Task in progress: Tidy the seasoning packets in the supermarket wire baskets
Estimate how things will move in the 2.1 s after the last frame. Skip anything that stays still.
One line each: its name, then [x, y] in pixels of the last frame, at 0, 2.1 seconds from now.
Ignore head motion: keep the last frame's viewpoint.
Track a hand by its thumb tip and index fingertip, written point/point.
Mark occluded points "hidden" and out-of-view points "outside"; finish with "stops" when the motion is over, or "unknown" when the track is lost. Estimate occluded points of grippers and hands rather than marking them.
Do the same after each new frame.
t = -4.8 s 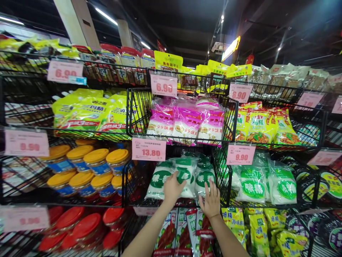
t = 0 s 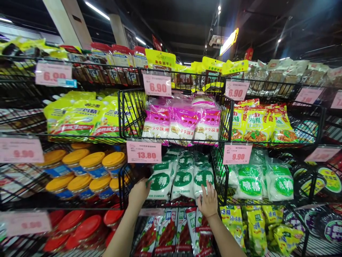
left hand: [150, 181]/[150, 182] [166, 195]/[160, 172]
right hand: [201, 195]/[201, 185] [188, 157]/[190, 158]

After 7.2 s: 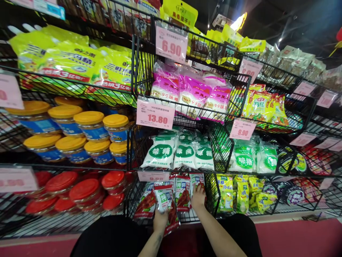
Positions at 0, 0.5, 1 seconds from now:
red and green seasoning packet: hidden [174, 203] [166, 198]
red and green seasoning packet: [197, 188] [198, 190] [200, 195]
right hand: [193, 200]/[196, 187] [181, 205]/[179, 209] [197, 205]/[203, 199]

